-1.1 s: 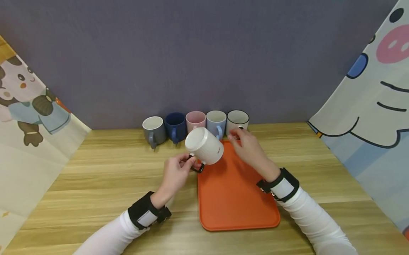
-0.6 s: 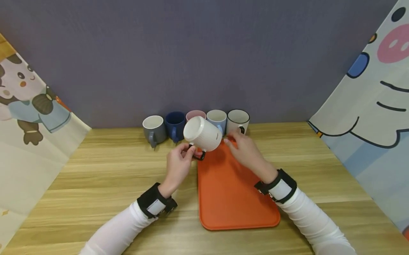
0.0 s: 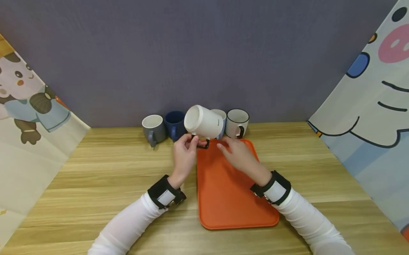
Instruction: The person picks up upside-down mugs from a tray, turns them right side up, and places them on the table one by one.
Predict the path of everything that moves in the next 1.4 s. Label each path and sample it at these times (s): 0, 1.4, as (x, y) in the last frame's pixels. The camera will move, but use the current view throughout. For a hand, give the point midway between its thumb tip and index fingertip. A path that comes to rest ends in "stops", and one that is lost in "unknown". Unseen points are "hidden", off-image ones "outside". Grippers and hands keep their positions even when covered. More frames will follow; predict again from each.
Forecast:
white ribbed mug with black rim and handle: (204, 123) (210, 112)
left hand: (201, 138) (209, 129)
right hand: (221, 143) (218, 129)

